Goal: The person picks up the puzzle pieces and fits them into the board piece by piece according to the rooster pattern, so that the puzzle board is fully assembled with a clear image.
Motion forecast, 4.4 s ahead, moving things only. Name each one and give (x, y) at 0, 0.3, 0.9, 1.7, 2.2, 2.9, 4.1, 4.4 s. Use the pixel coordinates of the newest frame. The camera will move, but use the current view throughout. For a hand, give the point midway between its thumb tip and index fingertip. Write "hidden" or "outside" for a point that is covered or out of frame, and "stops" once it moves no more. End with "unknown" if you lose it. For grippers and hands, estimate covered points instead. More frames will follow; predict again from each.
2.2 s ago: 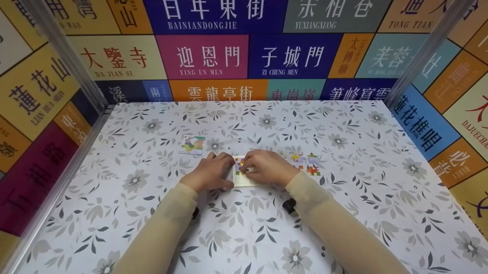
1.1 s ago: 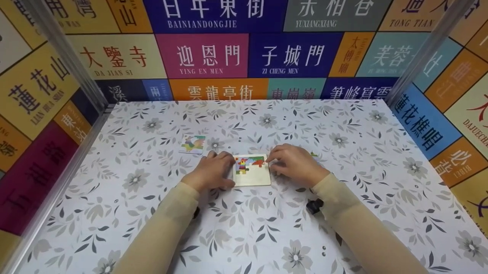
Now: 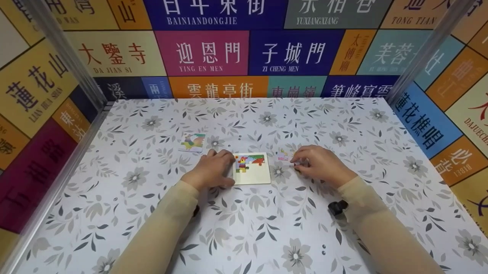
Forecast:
green and yellow puzzle piece: (299, 166) (299, 166) (299, 168) (299, 169) (298, 170) (291, 170) (265, 168) (262, 168)
right hand: (298, 162) (302, 164) (306, 166) (306, 167) (305, 167) (298, 166) (274, 165) (270, 166)

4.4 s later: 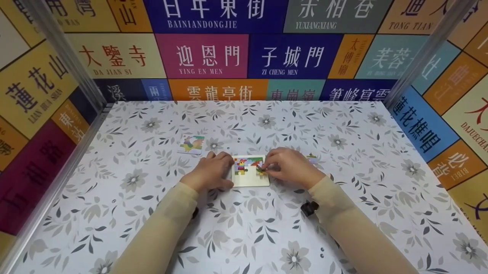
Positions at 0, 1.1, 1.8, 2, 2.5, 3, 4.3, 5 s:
green and yellow puzzle piece: (261, 170) (250, 171) stops
right hand: (269, 168) (257, 168) (256, 168) (256, 168) (256, 167) (256, 169) (275, 167) (291, 167)

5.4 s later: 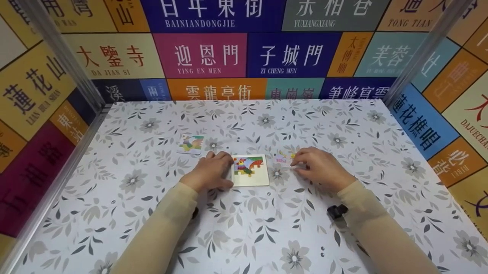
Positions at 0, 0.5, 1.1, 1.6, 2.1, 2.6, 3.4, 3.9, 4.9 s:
orange and green puzzle piece: (312, 169) (312, 169) (312, 169) (312, 169) (312, 169) (313, 170) (312, 170) (307, 170) (282, 171)
right hand: (299, 165) (308, 166) (320, 167) (331, 169) (326, 171) (321, 170) (320, 171) (316, 170) (294, 169)

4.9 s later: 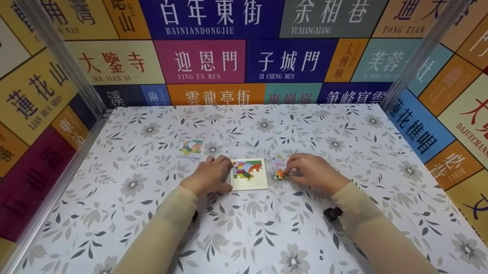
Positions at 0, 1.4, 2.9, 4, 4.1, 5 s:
orange and green puzzle piece: (281, 174) (258, 174) stops
right hand: (292, 172) (268, 174) (264, 173) (264, 171) (267, 170) (281, 162)

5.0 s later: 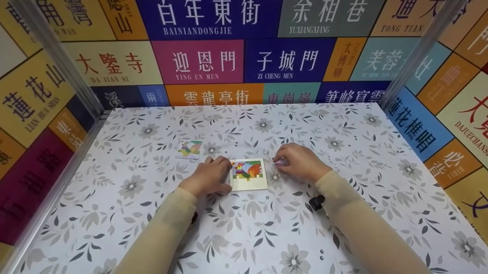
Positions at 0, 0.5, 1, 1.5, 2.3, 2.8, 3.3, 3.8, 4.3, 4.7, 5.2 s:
pink and lilac puzzle piece: (280, 162) (281, 162) (279, 163) (278, 164) (259, 168) (247, 178) (238, 183) stops
right hand: (281, 162) (284, 161) (285, 162) (283, 162) (267, 168) (252, 177) (245, 182) (244, 182) (246, 183) (251, 180) (264, 173)

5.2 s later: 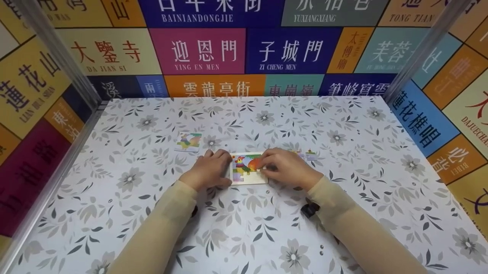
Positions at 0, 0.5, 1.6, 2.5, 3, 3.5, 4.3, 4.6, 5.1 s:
right hand: (265, 167) (281, 159) (300, 153) (301, 154) (302, 155) (301, 156) (300, 159) (303, 158) (312, 156)

